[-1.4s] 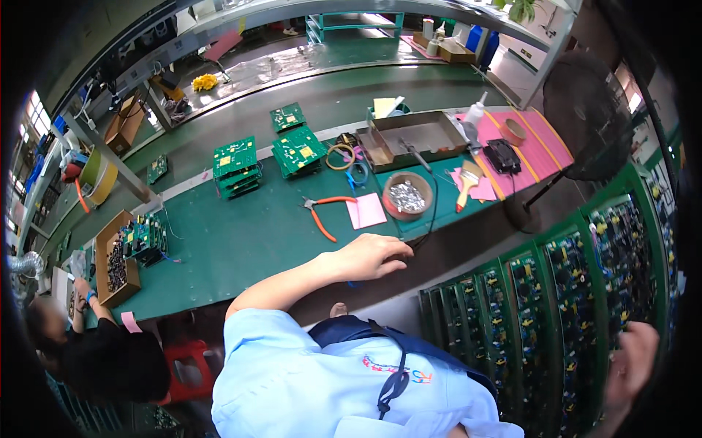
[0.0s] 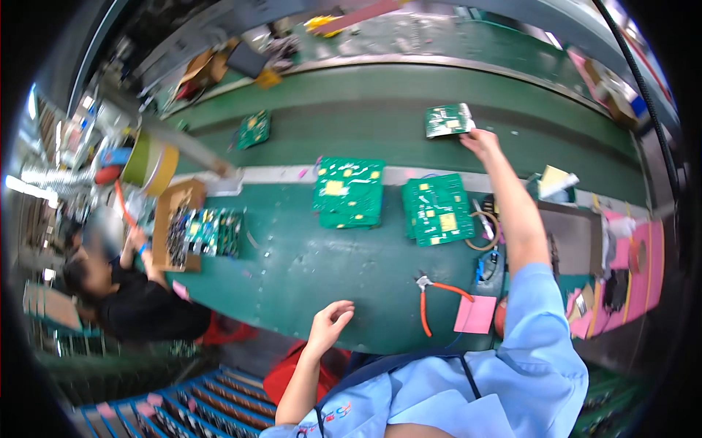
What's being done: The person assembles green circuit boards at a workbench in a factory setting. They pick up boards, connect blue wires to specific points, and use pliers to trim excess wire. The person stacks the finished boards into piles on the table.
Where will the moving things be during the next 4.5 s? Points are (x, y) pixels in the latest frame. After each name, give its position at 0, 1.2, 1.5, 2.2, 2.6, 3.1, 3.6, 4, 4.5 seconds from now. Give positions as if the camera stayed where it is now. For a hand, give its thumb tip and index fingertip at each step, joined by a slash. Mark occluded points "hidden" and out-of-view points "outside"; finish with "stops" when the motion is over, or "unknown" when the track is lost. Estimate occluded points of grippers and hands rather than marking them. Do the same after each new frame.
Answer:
orange-handled cutting pliers: (434, 293) (434, 293) (434, 293) (434, 293) (434, 293) (431, 281) (370, 263) (372, 268) (447, 287)
green circuit board: (449, 120) (319, 299) (310, 295) (311, 275) (300, 281) (303, 280) (299, 294) (298, 300) (313, 307)
left hand: (351, 312)/(352, 304) (287, 255)/(317, 256) (279, 258)/(306, 258) (277, 250)/(300, 247) (269, 259)/(292, 252) (269, 258)/(291, 253) (272, 270)/(294, 263) (275, 276)/(293, 268) (310, 295)/(319, 272)
right hand: (469, 127)/(468, 129) (390, 286)/(382, 280) (370, 269)/(365, 269) (415, 247)/(419, 236) (414, 296)/(438, 263) (434, 298)/(446, 278) (394, 278)/(388, 254) (397, 284)/(389, 263) (442, 308)/(464, 288)

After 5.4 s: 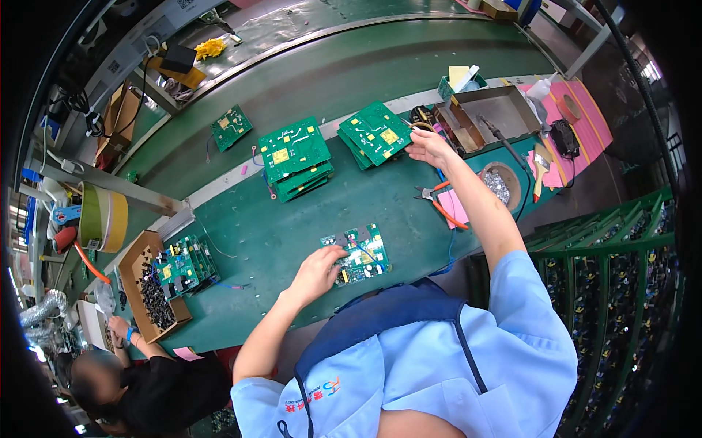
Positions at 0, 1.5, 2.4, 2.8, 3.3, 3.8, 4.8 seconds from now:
orange-handled cutting pliers: (439, 199) (439, 199) (439, 199) (439, 199) (439, 199) (439, 199) (392, 188)
green circuit board: (358, 254) (365, 271) stops
green circuit board: (376, 131) (330, 219) (339, 226) (348, 234) (349, 239) stops
left hand: (338, 269)/(345, 256) (301, 219)/(307, 202) (312, 230)/(320, 217) (321, 239)/(328, 221) (333, 242)/(338, 225) (337, 248)/(339, 229) (334, 250)/(336, 233)
right hand: (411, 133)/(407, 132) (371, 159)/(356, 164) (373, 178)/(357, 173) (377, 181)/(360, 179) (369, 189)/(366, 178) (435, 205)/(441, 178) (414, 187)/(406, 168)

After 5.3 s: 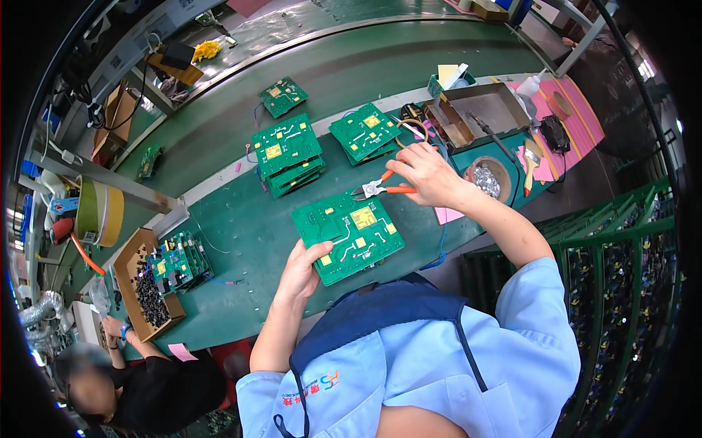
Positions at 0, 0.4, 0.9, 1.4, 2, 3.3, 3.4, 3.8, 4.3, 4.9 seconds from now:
orange-handled cutting pliers: (383, 187) (378, 190) (433, 178) (428, 189) stops
green circuit board: (348, 233) (347, 230) (333, 219) (356, 233) (347, 247) stops
green circuit board with blue wire: (283, 97) (283, 97) (283, 97) (283, 97) (283, 97) (316, 75) (317, 80) (308, 123) (310, 172) (294, 197)
left hand: (329, 242)/(331, 226) (323, 240)/(324, 220) (316, 240)/(312, 215) (308, 240)/(310, 225) (323, 267)/(317, 255) (286, 251)/(283, 245) (281, 234)/(280, 228) (270, 165)/(285, 161) (251, 186)/(271, 175) (258, 203)/(264, 192)
right hand: (405, 186)/(394, 168) (395, 196)/(391, 183) (413, 193)/(420, 175) (386, 222)/(376, 221) (380, 236)/(382, 236) (344, 78)/(345, 74) (349, 80)/(348, 75) (357, 108)/(350, 100) (352, 140)/(340, 131) (397, 182)/(396, 152)

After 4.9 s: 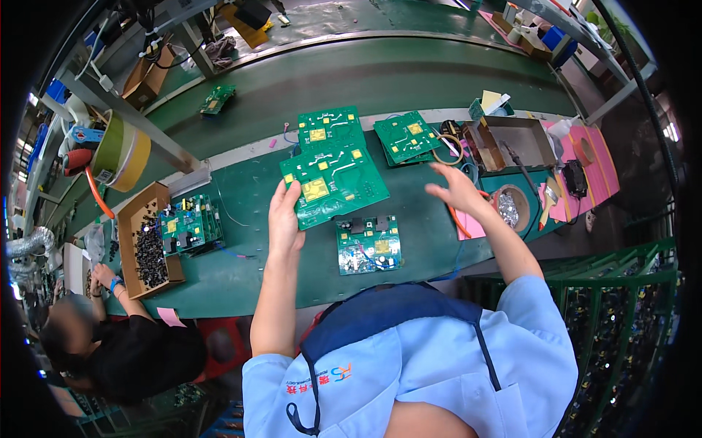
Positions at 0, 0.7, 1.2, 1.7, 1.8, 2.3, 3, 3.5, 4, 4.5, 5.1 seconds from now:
orange-handled cutting pliers: (457, 217) (447, 191) (382, 199) (374, 204) (374, 206) (424, 184) (455, 194) stops
green circuit board with blue wire: (333, 184) (338, 188) (338, 191) (341, 192) (342, 192) (347, 194) (357, 202) (360, 209) (367, 245) (369, 254) (369, 254)
left hand: (297, 181)/(304, 172) (307, 185)/(308, 174) (315, 191)/(307, 179) (321, 193)/(312, 182) (321, 194)/(311, 182) (327, 198)/(314, 181) (330, 207)/(335, 191) (329, 226)/(337, 214) (334, 255)/(351, 247) (293, 160)/(289, 159) (310, 141)/(305, 141)
right hand: (429, 192)/(432, 163) (457, 204)/(457, 185) (409, 202)/(396, 177) (400, 203)/(387, 183) (401, 206)/(388, 188) (420, 208)/(420, 181) (422, 198)/(416, 189) (403, 204)/(396, 201) (403, 255)/(400, 250) (422, 210)/(418, 205) (341, 136)/(347, 134)

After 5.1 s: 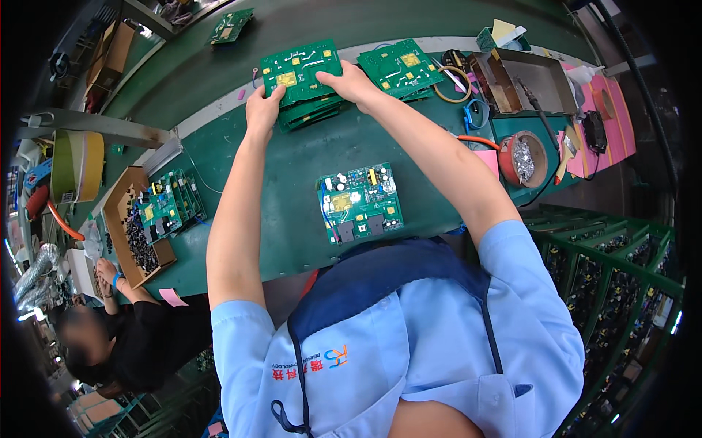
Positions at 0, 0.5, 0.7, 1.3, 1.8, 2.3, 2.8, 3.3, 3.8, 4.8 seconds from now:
green circuit board with blue wire: (302, 71) (326, 86) (347, 110) (326, 165) (332, 174) (340, 166) (342, 165) (341, 165) (341, 166) (363, 209)
left hand: (282, 86)/(278, 85) (291, 90)/(310, 84) (288, 107)/(316, 97) (256, 153)/(310, 135) (265, 154)/(312, 142) (292, 146)/(315, 142) (299, 147)/(320, 144) (302, 145)/(324, 145) (304, 164)/(320, 152) (296, 198)/(311, 185)
right hand: (318, 75)/(328, 71) (392, 73)/(375, 64) (412, 94)/(396, 82) (392, 150)/(374, 130) (397, 158)/(376, 139) (396, 164)/(377, 142) (397, 162)/(378, 143) (389, 168)/(372, 144) (396, 163)/(376, 143) (407, 193)/(400, 186)

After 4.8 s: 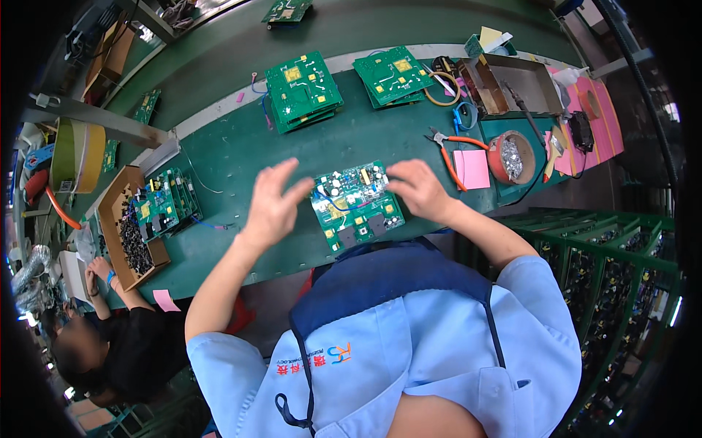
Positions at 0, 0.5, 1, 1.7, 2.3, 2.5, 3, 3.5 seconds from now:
green circuit board with blue wire: (302, 88) (301, 85) (302, 79) (271, 91) (235, 162) (239, 168) (240, 181) (239, 165)
green circuit board with blue wire: (287, 10) (287, 10) (287, 10) (287, 10) (287, 10) (287, 10) outside outside
left hand: (292, 195)/(308, 181) (287, 103)/(283, 103) (294, 93)/(290, 85) (243, 117)/(251, 107) (226, 206)/(226, 189) (234, 214)/(233, 195) (235, 228)/(234, 208) (227, 215)/(231, 191)
right hand: (400, 189)/(393, 182) (335, 87)/(345, 79) (333, 93)/(334, 85) (352, 88)/(350, 87) (336, 20)/(336, 23) (336, 13)/(337, 17) (328, 9)/(329, 12) (392, 18)/(384, 21)

